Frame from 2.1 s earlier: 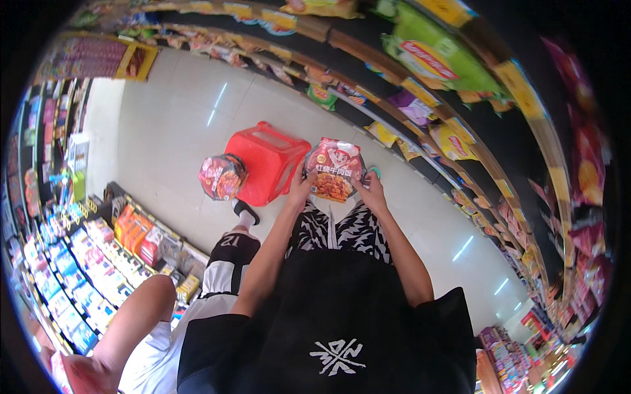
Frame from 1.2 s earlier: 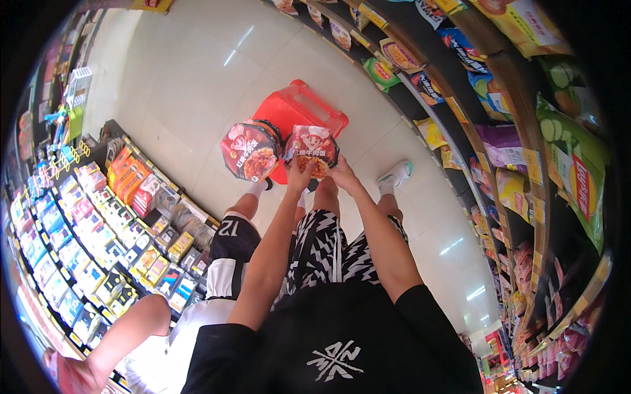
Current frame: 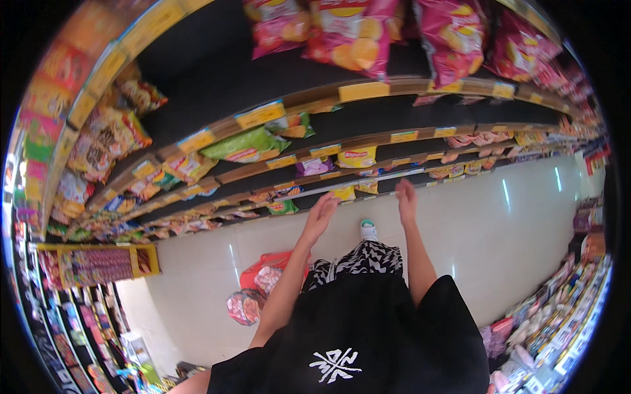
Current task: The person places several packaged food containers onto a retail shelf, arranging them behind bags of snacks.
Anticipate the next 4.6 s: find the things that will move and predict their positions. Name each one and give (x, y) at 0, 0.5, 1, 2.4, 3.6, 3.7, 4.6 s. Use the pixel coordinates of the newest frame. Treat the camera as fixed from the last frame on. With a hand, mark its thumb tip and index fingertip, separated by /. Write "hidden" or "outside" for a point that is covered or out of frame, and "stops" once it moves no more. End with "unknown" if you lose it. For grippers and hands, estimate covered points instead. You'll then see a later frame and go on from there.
pink claypot rice bowl: (428, 99) (421, 102) (409, 110) (279, 274) (264, 283) stops
left hand: (335, 206)/(335, 194) (396, 114)/(392, 105) (389, 100)/(383, 98) (272, 284)/(270, 283) (303, 255)/(290, 249) (314, 239)/(304, 231) (434, 105)/(430, 99)
right hand: (401, 188)/(402, 182) (435, 91)/(436, 86) (424, 111)/(430, 91) (298, 269)/(293, 259) (333, 228)/(331, 216) (351, 210)/(349, 199) (493, 85)/(489, 80)

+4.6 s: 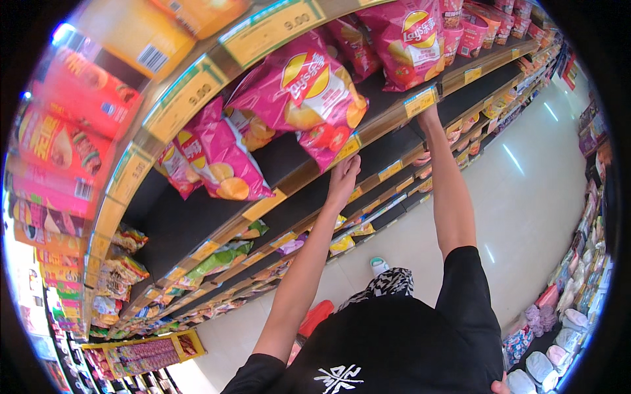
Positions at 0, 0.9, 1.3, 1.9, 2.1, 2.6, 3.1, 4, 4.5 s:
red braised beef rice bowl: hidden (359, 184) (322, 262) (296, 325) (291, 346) (286, 372) stops
left hand: (357, 157)/(356, 148) (332, 204)/(324, 193) (299, 289)/(292, 279) (278, 348)/(277, 346) (275, 369)/(276, 367) (282, 386)/(282, 388) (270, 354)/(260, 359) (328, 234)/(325, 221) (360, 155)/(356, 147)
right hand: (420, 87)/(415, 84) (383, 192)/(387, 166) (335, 267)/(335, 248) (298, 321)/(292, 315) (287, 341)/(281, 336) (281, 371)/(270, 364) (295, 330)/(288, 325) (416, 143)/(417, 136) (409, 115)/(411, 101)

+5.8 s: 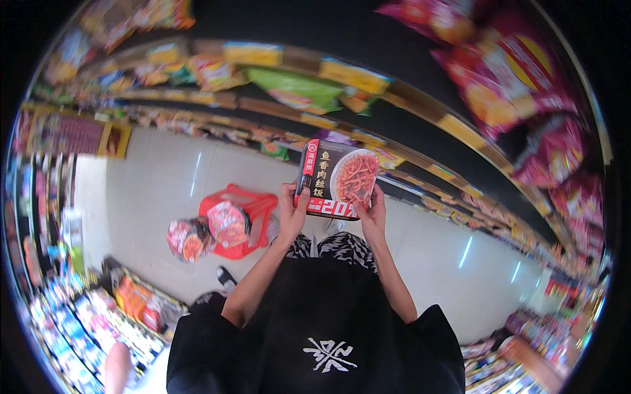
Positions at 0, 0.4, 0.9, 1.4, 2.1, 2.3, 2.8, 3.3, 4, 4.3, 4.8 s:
black shredded pork rice box: (337, 180) (251, 205) (222, 229) stops
black spicy chicken rice box: hidden hidden hidden hidden hidden hidden hidden hidden (506, 183) (506, 185) (458, 148)
left hand: (306, 191)/(300, 191) (240, 221)/(239, 222) (221, 244)/(215, 239) (222, 244)/(222, 243) (274, 232)/(274, 232) (313, 207)/(315, 202) (446, 185)/(448, 180) (505, 173)/(501, 163) (508, 154)/(508, 155) (505, 161)/(501, 164) (440, 114)/(442, 119)
right hand: (355, 202)/(370, 182) (284, 213)/(284, 194) (252, 232)/(247, 212) (250, 230)/(249, 211) (329, 207)/(333, 193) (393, 203)/(397, 193) (534, 214)/(533, 209) (537, 200)/(537, 189) (527, 189)/(523, 183) (516, 193)/(512, 184) (489, 159)/(479, 149)

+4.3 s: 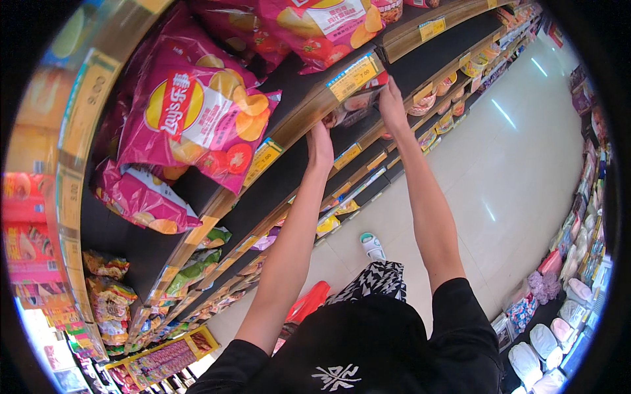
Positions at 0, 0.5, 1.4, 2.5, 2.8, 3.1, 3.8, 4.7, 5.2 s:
black shredded pork rice box: hidden hidden (286, 285) (271, 366) (270, 367) (259, 378) stops
black spicy chicken rice box: (355, 105) (272, 178) (250, 188) (250, 188) (250, 188) (250, 188) (250, 188) (260, 218) (265, 297)
left hand: (313, 107)/(325, 106) (239, 181)/(250, 176) (279, 318)/(279, 309) (278, 383)/(278, 379) (276, 384)/(277, 387) (262, 382)/(256, 389) (274, 284)/(266, 271) (256, 246)/(251, 241) (273, 326)/(269, 324)
right hand: (384, 80)/(375, 80) (297, 138)/(293, 138) (297, 287)/(293, 273) (268, 364)/(258, 357) (270, 362)/(261, 353) (266, 347)/(258, 338) (302, 201)/(303, 187) (287, 196)/(283, 180) (290, 294)/(282, 276)

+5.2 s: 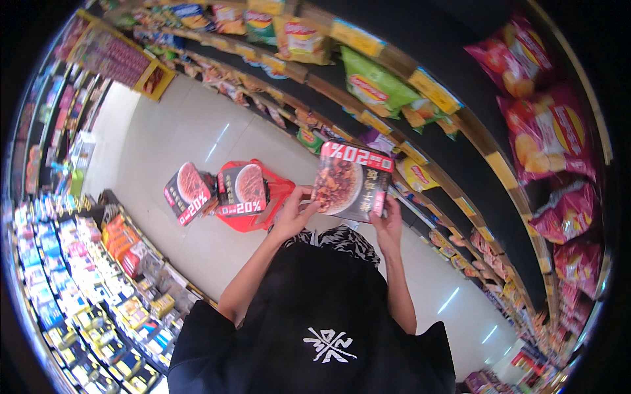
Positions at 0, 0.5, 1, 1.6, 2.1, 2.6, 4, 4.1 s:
black spicy chicken rice box: (353, 182) (249, 187) (242, 187) (235, 188) stops
left hand: (318, 204)/(316, 196) (234, 212)/(235, 209) (228, 212)/(225, 204) (210, 228)/(213, 224) (187, 214)/(185, 210) (181, 213)/(182, 208) (174, 212)/(173, 206) (174, 212)/(173, 206)
right hand: (371, 213)/(383, 195) (277, 202)/(283, 182) (266, 203)/(273, 184) (251, 189)/(255, 172) (213, 193)/(214, 173) (215, 192)/(215, 172) (213, 184)/(212, 168) (212, 184)/(212, 168)

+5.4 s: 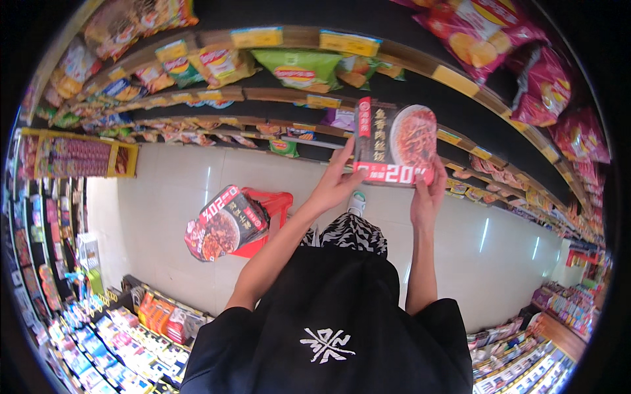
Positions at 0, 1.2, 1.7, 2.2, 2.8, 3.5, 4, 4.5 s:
black shredded pork rice box: (395, 143) (470, 114) (470, 114) (470, 114) (470, 114) (470, 114) hidden hidden
black spicy chicken rice box: (232, 223) (232, 223) (237, 217) (236, 217) (251, 203) (415, 152) (471, 118) (493, 135)
left hand: (365, 173)/(353, 138) (275, 209)/(268, 200) (226, 245)/(214, 242) (227, 241)/(224, 236) (241, 233)/(233, 221) (379, 172)/(376, 147) (440, 99)/(435, 86) (474, 103)/(474, 106)
right hand: (420, 175)/(434, 158) (384, 175)/(388, 167) (265, 208)/(263, 198) (258, 215)/(258, 201) (282, 201)/(283, 180) (412, 201)/(430, 167) (469, 138)/(490, 127) (497, 144)/(507, 139)

